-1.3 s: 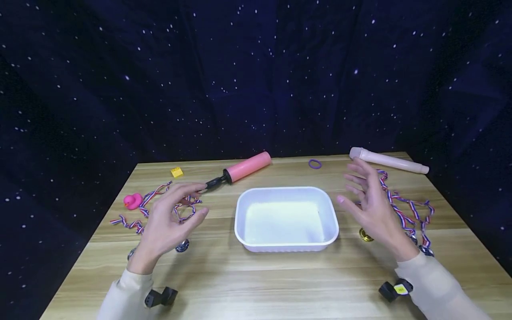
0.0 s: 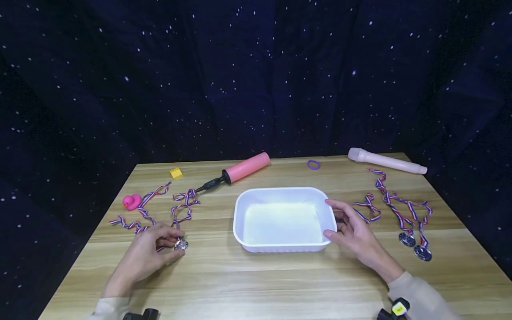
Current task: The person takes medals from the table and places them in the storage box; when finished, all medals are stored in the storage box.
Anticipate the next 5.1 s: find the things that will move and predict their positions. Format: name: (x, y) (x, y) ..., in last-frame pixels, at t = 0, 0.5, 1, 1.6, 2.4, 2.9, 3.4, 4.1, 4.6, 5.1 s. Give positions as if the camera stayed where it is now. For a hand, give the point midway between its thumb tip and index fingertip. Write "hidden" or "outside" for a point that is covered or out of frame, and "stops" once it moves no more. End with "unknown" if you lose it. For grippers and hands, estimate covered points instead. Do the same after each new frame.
silver medal with striped ribbon: (182, 244) (182, 244) (184, 244) (186, 234) (181, 195) (190, 159) (229, 132) (300, 158) (308, 191) (311, 214)
left hand: (181, 242) (182, 242) (183, 242) (184, 233) (180, 191) (186, 155) (223, 127) (293, 154) (301, 187) (301, 210)

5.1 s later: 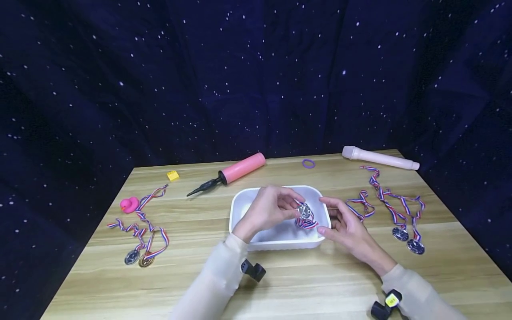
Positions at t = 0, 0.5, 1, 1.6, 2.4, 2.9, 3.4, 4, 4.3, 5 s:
silver medal with striped ribbon: (306, 212) (304, 226) stops
bronze medal with striped ribbon: (146, 260) (146, 260) (146, 260) (146, 260) (146, 260) (146, 260) (146, 260) hidden hidden (163, 256)
left hand: (296, 208) (297, 221) (292, 210) (277, 184) (210, 179) (171, 209) (162, 230) (158, 241) (159, 245) (164, 251)

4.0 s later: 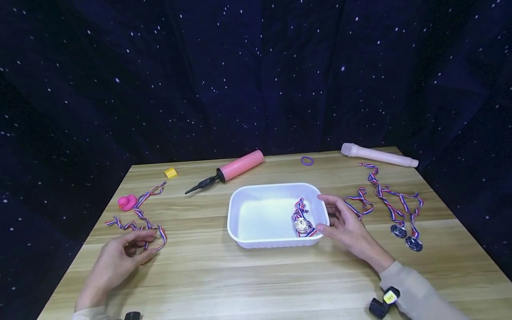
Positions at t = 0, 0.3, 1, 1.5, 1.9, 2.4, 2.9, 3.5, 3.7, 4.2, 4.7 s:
bronze medal with striped ribbon: hidden hidden (161, 254) (167, 247) (170, 241) (178, 223) (187, 198) (193, 162) (196, 151) (219, 120) (254, 115)
left hand: (156, 239) (157, 243) (162, 249) (167, 245) (172, 235) (179, 218) (187, 194) (193, 158) (196, 146) (218, 117) (251, 111)

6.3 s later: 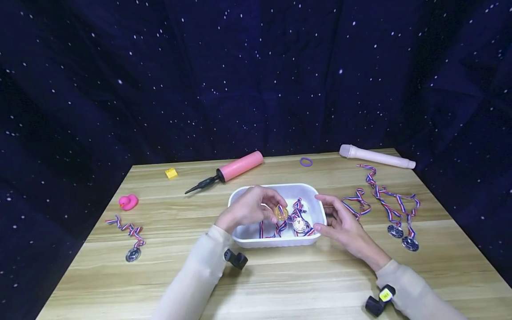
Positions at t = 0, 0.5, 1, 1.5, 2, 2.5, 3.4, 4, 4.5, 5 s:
silver medal with twisted striped ribbon: (133, 254) (133, 254) (133, 254) (133, 254) (133, 254) (133, 254) (133, 254) (138, 253) (138, 254) (147, 248)
left hand: (275, 213) (275, 223) (271, 208) (242, 186) (190, 193) (152, 214) (146, 240) (144, 247) (146, 249) (150, 245)

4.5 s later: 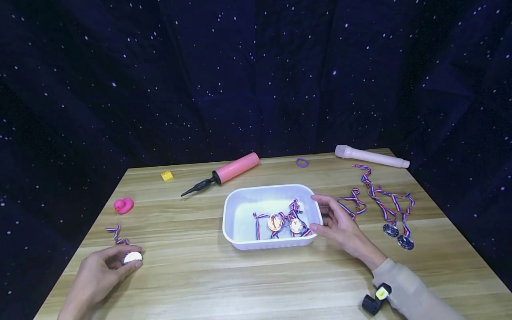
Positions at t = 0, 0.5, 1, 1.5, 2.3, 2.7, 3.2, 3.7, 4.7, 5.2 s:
silver medal with twisted striped ribbon: (133, 258) (142, 252) (141, 239) (146, 219) (182, 175) (217, 170) (242, 169) (256, 195) (256, 224) (256, 227)
left hand: (141, 253) (145, 249) (147, 235) (152, 215) (186, 167) (218, 169) (242, 171) (255, 196) (255, 224) (253, 203)

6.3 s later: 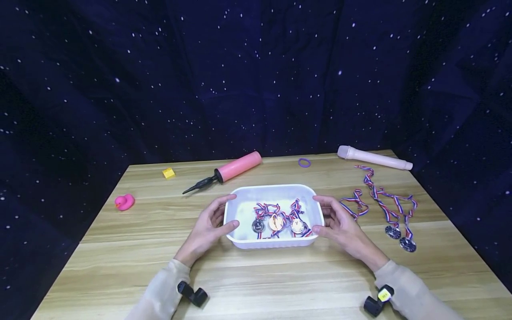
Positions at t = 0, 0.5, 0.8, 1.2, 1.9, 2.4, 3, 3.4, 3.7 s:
gold medal with striped ribbon: hidden hidden (353, 229) (353, 229) (353, 228) (354, 228) (352, 226) (355, 219) (358, 209)
right hand: (308, 211) (307, 211) (328, 194) (352, 200) (343, 225) (342, 226) (343, 223) (346, 216) (350, 205)

